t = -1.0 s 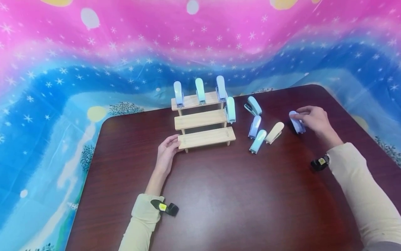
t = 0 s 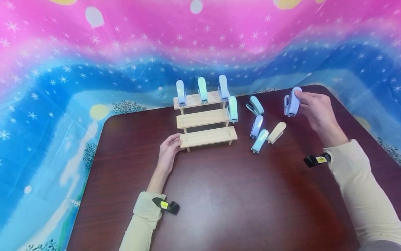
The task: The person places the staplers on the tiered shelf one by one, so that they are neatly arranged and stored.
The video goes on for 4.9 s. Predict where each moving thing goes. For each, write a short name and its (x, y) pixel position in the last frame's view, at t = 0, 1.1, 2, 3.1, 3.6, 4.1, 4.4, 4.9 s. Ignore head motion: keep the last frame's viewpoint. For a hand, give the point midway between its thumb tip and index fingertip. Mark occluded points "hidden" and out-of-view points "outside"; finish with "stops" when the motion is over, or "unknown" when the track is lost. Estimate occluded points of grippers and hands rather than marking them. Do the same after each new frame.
lavender stapler: (293, 102) (253, 102) (216, 115) (213, 112) stops
right hand: (299, 92) (254, 88) (215, 103) (215, 101) (245, 91) (264, 95) stops

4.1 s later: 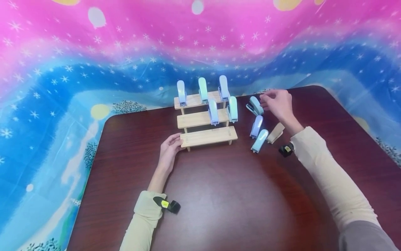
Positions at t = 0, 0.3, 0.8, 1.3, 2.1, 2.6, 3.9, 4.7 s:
pale blue stapler: (255, 106) (255, 106) (255, 106) (255, 106) (255, 106) (256, 107) (260, 100) (258, 88)
right hand: (264, 95) (263, 94) (260, 94) (258, 101) (259, 106) (260, 104) (265, 97) (263, 82)

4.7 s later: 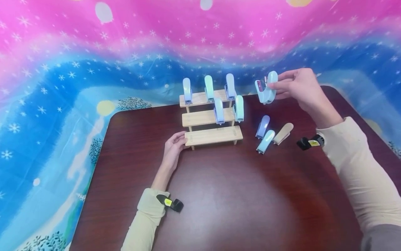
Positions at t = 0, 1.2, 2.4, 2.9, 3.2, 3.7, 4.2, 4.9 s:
pale blue stapler: (266, 88) (206, 108) (197, 114) stops
right hand: (272, 81) (208, 105) (197, 113) (205, 105) (224, 98) (263, 96) (273, 110) (292, 117)

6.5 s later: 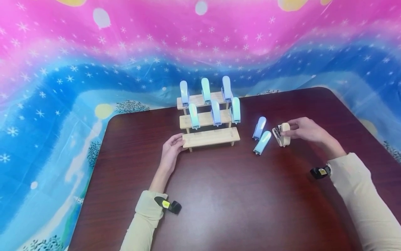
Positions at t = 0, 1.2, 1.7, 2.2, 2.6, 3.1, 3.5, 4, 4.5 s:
cream stapler: (282, 135) (281, 135) (281, 135) (288, 130) (287, 121) (260, 131) (241, 139) (232, 137) (231, 136)
right hand: (285, 133) (283, 131) (283, 131) (292, 125) (293, 115) (264, 125) (244, 132) (233, 133) (234, 131)

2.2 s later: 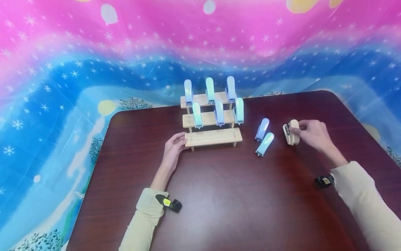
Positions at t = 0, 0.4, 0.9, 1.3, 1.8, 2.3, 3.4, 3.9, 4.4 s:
cream stapler: (291, 132) (291, 123) (264, 132) (244, 139) (235, 138) (234, 136) (232, 133) stops
right hand: (295, 128) (297, 117) (268, 126) (247, 133) (236, 133) (237, 132) (238, 125) (270, 116) (272, 120)

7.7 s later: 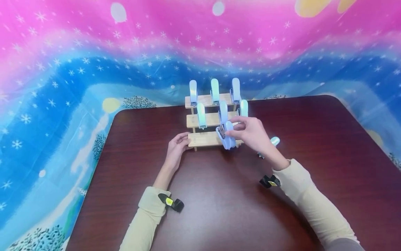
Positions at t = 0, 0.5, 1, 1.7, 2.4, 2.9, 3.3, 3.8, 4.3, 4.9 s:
lavender stapler: (226, 135) (220, 138) (220, 137) stops
right hand: (230, 127) (220, 130) (217, 129) (216, 128) (264, 116) (275, 132) (268, 138) (269, 140) (271, 138) (278, 135)

